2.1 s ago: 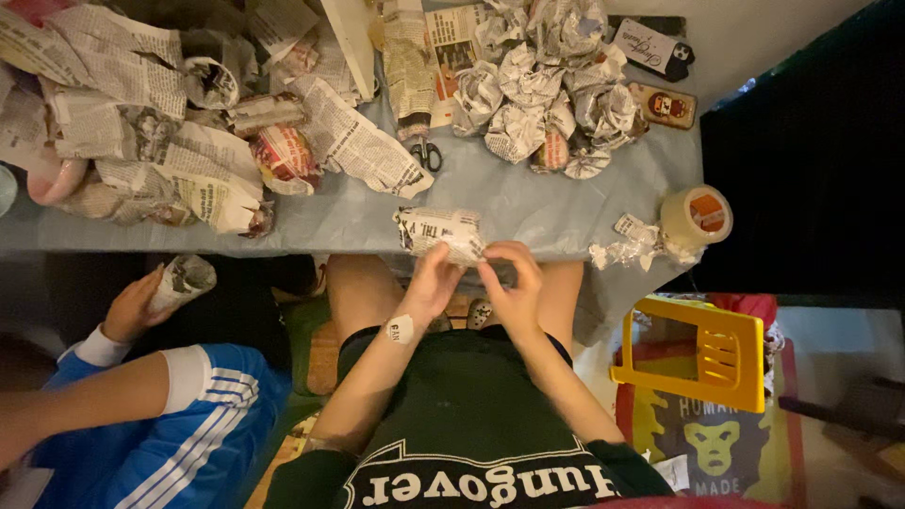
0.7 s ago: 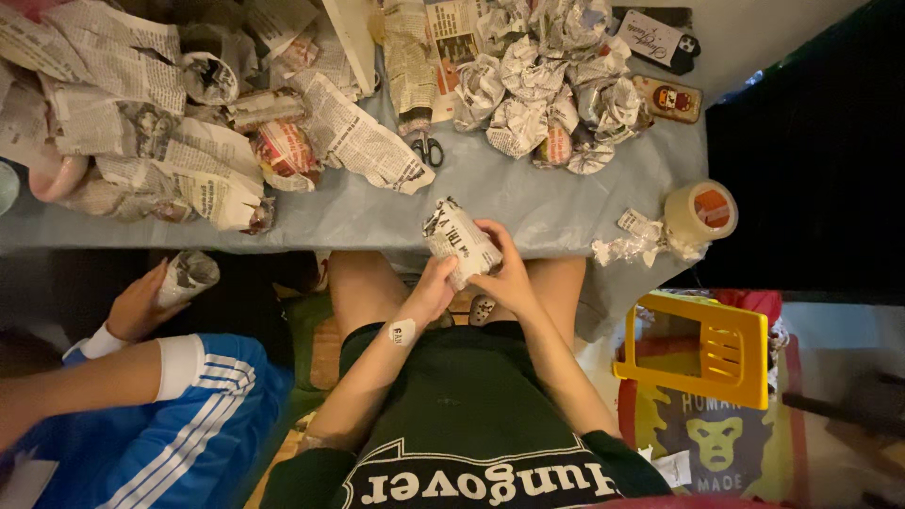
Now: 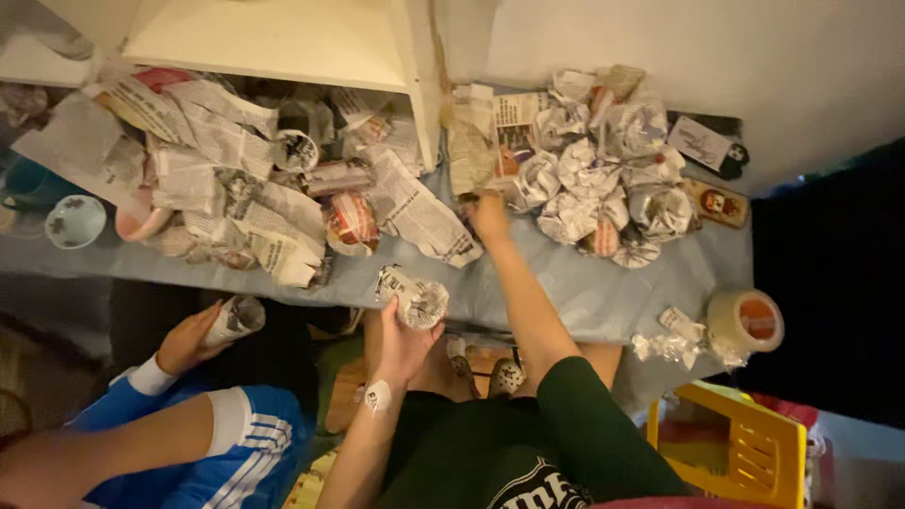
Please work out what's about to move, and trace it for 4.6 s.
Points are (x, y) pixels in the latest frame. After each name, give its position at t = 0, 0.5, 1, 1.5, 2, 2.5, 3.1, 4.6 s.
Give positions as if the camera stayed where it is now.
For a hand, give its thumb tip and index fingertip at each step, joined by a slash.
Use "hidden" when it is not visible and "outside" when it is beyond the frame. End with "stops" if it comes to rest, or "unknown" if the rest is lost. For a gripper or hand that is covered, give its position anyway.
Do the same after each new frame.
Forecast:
newspaper-wrapped cup: (413, 297) (418, 290) (477, 315) (490, 320) (486, 314) (492, 319) (502, 320) (521, 302)
torn strip of newspaper: (471, 144) (491, 261) (517, 342) (533, 337) (506, 352) hidden hidden hidden
left hand: (393, 297)/(424, 290) (395, 286)/(431, 278) (462, 308)/(492, 299) (478, 317)/(508, 313) (459, 303)/(496, 300) (481, 322)/(506, 320) (509, 351)/(491, 300) (513, 321)/(518, 298)
right hand: (462, 191)/(464, 176) (541, 282)/(549, 276) (513, 338)/(523, 318) (514, 334)/(522, 323) (502, 366)/(498, 332) (507, 340)/(514, 305) (518, 363)/(531, 304) (524, 320)/(533, 298)

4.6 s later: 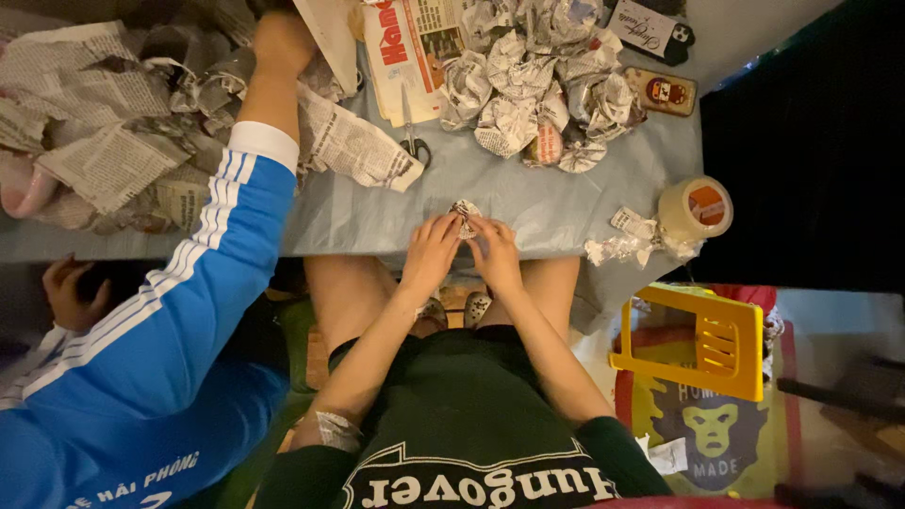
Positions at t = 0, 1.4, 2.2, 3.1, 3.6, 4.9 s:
piece of clear tape: hidden hidden hidden outside outside (439, 236)
left hand: (457, 243)/(459, 218) (464, 230)/(454, 204) outside outside outside (430, 223)/(426, 220)
right hand: (470, 241)/(474, 215) (471, 240)/(454, 213) (471, 242)/(454, 220) (468, 241)/(455, 222) (462, 236)/(453, 216) (454, 236)/(453, 238)

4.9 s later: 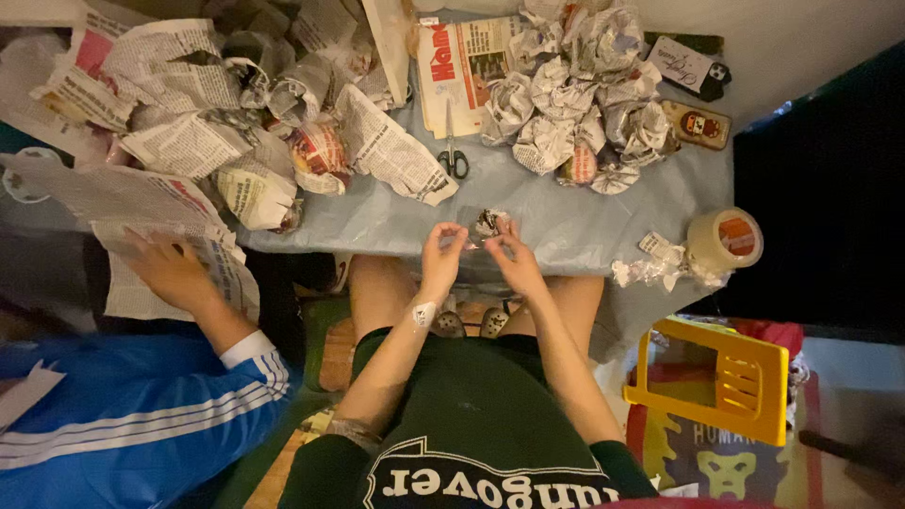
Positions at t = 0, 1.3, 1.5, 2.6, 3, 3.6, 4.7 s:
newspaper-wrapped cup: (491, 226) (489, 229) (492, 228) (494, 227) (494, 226) (492, 228) (500, 189)
left hand: (466, 227)/(462, 224) (479, 216)/(473, 210) (495, 208)/(487, 203) (500, 223)/(482, 212) (494, 229)/(479, 222) (484, 220)/(456, 190) (501, 165)/(502, 167)
right hand: (487, 242)/(486, 243) (488, 256)/(487, 256) (488, 257)/(489, 257) (500, 275)/(506, 275) (499, 277)/(503, 281) (498, 277)/(501, 282) (575, 228)/(575, 219)

